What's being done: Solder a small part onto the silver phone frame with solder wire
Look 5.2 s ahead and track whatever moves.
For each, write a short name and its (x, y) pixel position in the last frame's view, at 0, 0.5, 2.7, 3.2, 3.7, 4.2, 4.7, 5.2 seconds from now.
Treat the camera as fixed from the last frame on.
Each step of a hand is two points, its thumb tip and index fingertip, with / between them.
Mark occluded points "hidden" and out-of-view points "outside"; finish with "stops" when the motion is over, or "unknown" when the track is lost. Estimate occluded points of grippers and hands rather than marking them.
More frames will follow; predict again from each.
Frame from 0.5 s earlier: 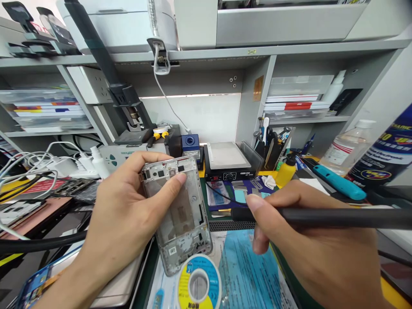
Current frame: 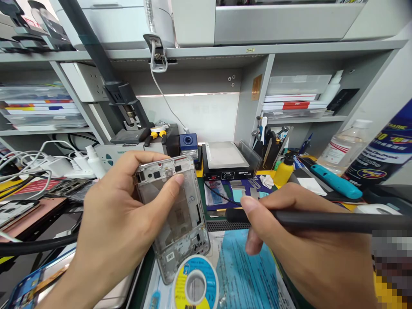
silver phone frame: (177, 220) (177, 220) (182, 218) (184, 215) (187, 213) (183, 210) stops
black soldering iron: (306, 220) (308, 224) (335, 215) (324, 210) (313, 205) (295, 194) stops
left hand: (178, 176)/(167, 165) (178, 174)/(165, 166) (164, 192)/(152, 177) unknown
right hand: (244, 196)/(255, 236) (242, 198)/(254, 237) (261, 196)/(286, 238) unknown

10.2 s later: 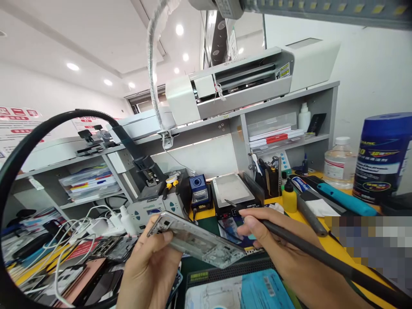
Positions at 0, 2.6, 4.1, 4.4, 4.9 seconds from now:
silver phone frame: (198, 242) (226, 256) (222, 256) (221, 247) (221, 239)
black soldering iron: (286, 235) (290, 217) (297, 223) (275, 210) (279, 212)
right hand: (242, 217)/(234, 216) (248, 212)/(248, 200) (263, 229)/(256, 201) (254, 223)/(250, 198) (251, 222)/(248, 200)

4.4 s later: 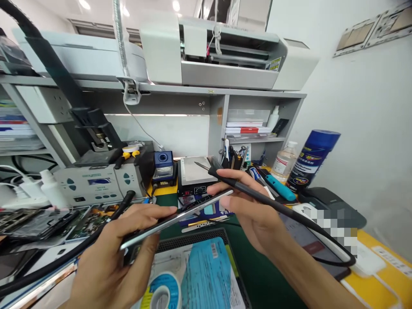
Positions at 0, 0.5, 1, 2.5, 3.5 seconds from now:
silver phone frame: (180, 217) (181, 210) (183, 211) (181, 235) (177, 248)
black soldering iron: (239, 185) (242, 188) (245, 189) (252, 182) (248, 189)
solder wire spool with blue and yellow label: (161, 294) (161, 294) (161, 294) (161, 294) outside
left hand: (151, 230)/(155, 222) (156, 219)/(156, 211) (147, 222)/(165, 215) (160, 236)/(158, 240) outside/(169, 278)
right hand: (218, 196)/(219, 173) (215, 195)/(216, 175) (218, 199)/(218, 174) (225, 175)/(223, 169) (220, 186)/(217, 175)

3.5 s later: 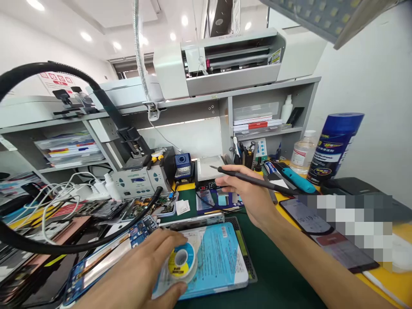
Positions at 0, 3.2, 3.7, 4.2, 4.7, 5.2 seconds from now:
black soldering iron: (248, 179) (234, 187) (234, 187) (232, 180) stops
solder wire spool with blue and yellow label: (182, 260) hidden hidden (125, 262) (100, 215) (112, 221)
right hand: (223, 176)/(221, 168) (222, 195)/(219, 191) (223, 197)/(219, 191) (222, 183)/(221, 179) (223, 179)/(222, 175) (224, 178)/(223, 174)

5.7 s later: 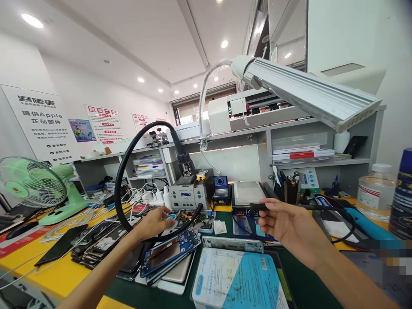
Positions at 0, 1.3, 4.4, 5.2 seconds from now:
black soldering iron: (272, 206) (283, 204) (286, 207) (276, 216)
left hand: (173, 220)/(171, 214) (198, 214)/(196, 210) (211, 289)/(223, 272) (216, 289)/(212, 293)
right hand: (262, 204)/(262, 202) (267, 197)/(268, 199) (266, 195)/(264, 195) (246, 219)/(245, 206)

